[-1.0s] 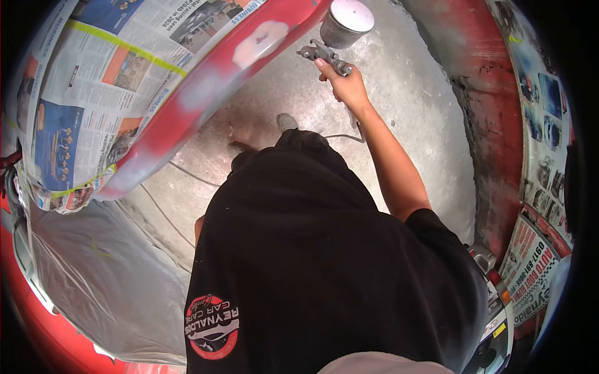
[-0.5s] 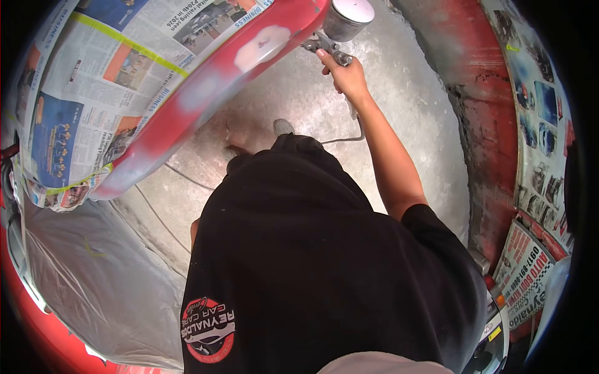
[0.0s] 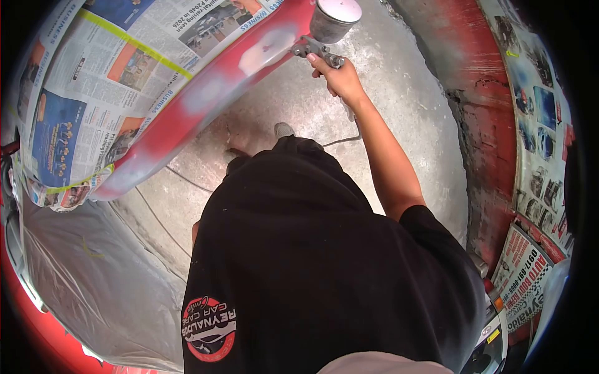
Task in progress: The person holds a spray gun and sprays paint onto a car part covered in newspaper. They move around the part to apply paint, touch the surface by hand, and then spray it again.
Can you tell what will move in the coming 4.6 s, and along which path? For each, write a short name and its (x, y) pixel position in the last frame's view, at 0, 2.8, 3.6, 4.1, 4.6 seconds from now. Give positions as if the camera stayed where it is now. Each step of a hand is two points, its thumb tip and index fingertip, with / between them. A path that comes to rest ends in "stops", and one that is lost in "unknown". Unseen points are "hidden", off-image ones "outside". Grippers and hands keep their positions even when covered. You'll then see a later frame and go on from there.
metal spray gun with white-lidded cup: (324, 45) (336, 83) (332, 85) (351, 61) (331, 61)
left hand: (212, 222)/(209, 223) (198, 216)/(197, 220) (203, 217)/(202, 221) (206, 217)/(206, 220) (199, 209)/(198, 211)
right hand: (309, 55)/(316, 69) (320, 93)/(326, 98) (319, 97)/(324, 109) (336, 69)/(340, 84) (313, 73)/(321, 90)

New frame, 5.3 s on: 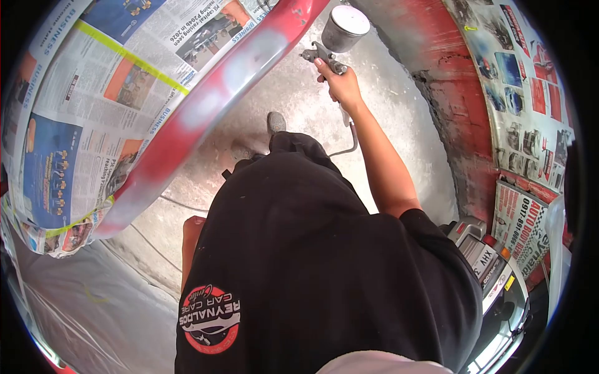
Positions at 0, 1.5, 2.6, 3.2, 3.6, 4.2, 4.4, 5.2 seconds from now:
metal spray gun with white-lidded cup: (330, 52) (345, 42) (359, 33) (360, 27) (366, 20) (367, 20) (362, 22) (419, 60)
left hand: (207, 220)/(205, 222) (208, 213)/(206, 213) (219, 189)/(214, 191) (221, 178)/(215, 181) (217, 184)/(211, 187) (217, 185)/(212, 187) (218, 183)/(213, 186) (236, 135)/(232, 135)
right hand: (315, 62)/(321, 78) (328, 52)/(334, 68) (352, 40)/(355, 51) (351, 35)/(355, 50) (355, 23)/(355, 34) (355, 24)/(355, 35) (353, 28)/(350, 39) (417, 68)/(415, 75)

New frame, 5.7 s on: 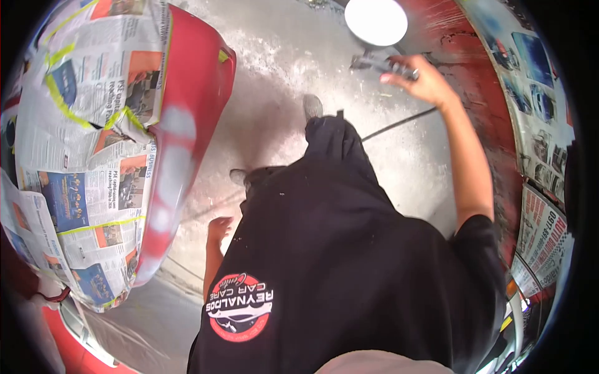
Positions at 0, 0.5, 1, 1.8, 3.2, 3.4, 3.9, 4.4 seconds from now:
metal spray gun with white-lidded cup: (380, 56) outside outside outside outside outside outside outside
left hand: (232, 220)/(231, 220) (236, 188)/(237, 191) (252, 95)/(249, 102) outside (294, 28)/(287, 35) (292, 32)/(286, 39) (295, 33)/(289, 41) (298, 37)/(290, 46)
right hand: (381, 82)/(391, 63) outside outside outside outside outside outside outside

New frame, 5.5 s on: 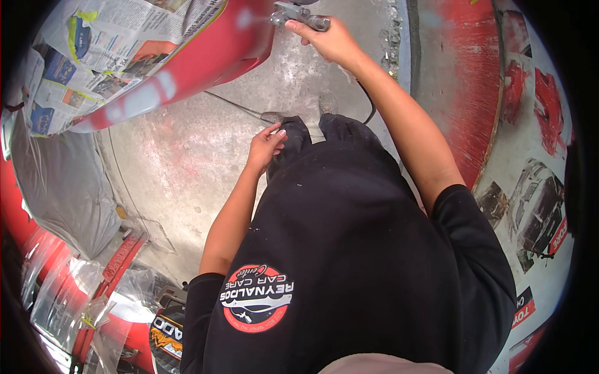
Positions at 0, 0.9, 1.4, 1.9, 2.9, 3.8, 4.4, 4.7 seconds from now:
metal spray gun with white-lidded cup: (299, 14) (312, 38) (298, 98) (265, 127) (260, 106) (261, 111) (263, 102) (265, 104)
left hand: (284, 132)/(281, 125) (277, 149)/(270, 140) (279, 182)/(269, 175) (277, 223)/(257, 208) (284, 211)/(272, 201) stops
right hand: (284, 27)/(295, 30) (306, 57)/(313, 55) (290, 121)/(300, 113) (256, 148)/(267, 140) (252, 117)/(260, 117) (252, 124)/(260, 124) (254, 113)/(261, 115) (255, 112)/(260, 114)

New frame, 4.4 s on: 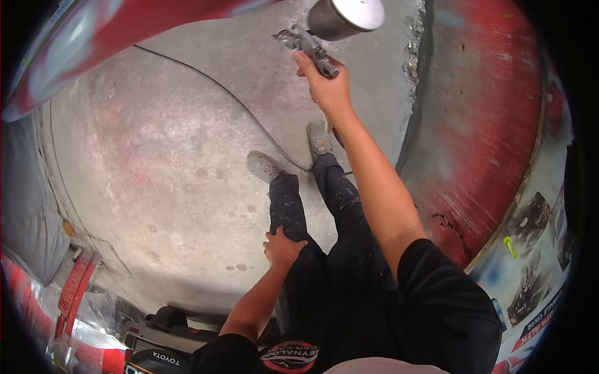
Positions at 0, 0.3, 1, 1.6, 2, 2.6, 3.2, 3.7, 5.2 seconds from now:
metal spray gun with white-lidded cup: (316, 37) (326, 39) (305, 46) (334, 40) (299, 54) (327, 48) (341, 48) (355, 138) (439, 243)
left hand: (305, 244)/(280, 229) (305, 243)/(280, 228) (303, 243)/(278, 227) (302, 244)/(278, 228) (303, 244)/(278, 229) (304, 244)/(279, 229) (303, 244)/(279, 228) (298, 241)/(269, 225) (266, 303)/(263, 299)
right hand: (296, 54)/(300, 66) (304, 50)/(303, 62) (268, 75)/(279, 85) (297, 56)/(302, 73) (266, 86)/(280, 86) (287, 70)/(297, 85) (300, 73)/(308, 80) (342, 185)/(339, 150) (412, 279)/(399, 261)

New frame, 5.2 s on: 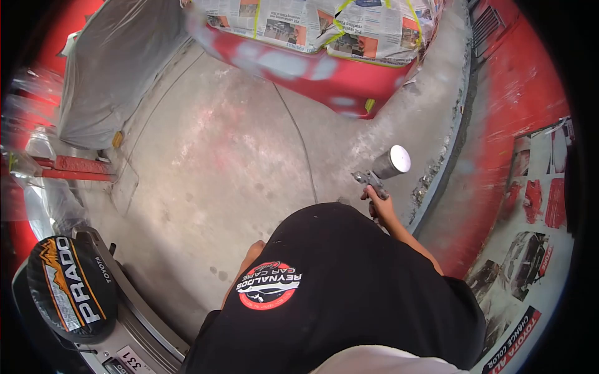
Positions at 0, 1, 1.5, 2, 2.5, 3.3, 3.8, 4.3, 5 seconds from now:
metal spray gun with white-lidded cup: (378, 175) (311, 108) (300, 73) (309, 74) (293, 68) (259, 78) (217, 71) (218, 59) (193, 37)
right hand: (368, 188)/(365, 193) (296, 117)/(300, 123) (286, 77)/(289, 85) (294, 76)/(296, 88) (280, 72)/(282, 84) (246, 83)/(252, 92) (208, 77)/(214, 86) (209, 63)/(213, 72) (186, 43)/(190, 49)

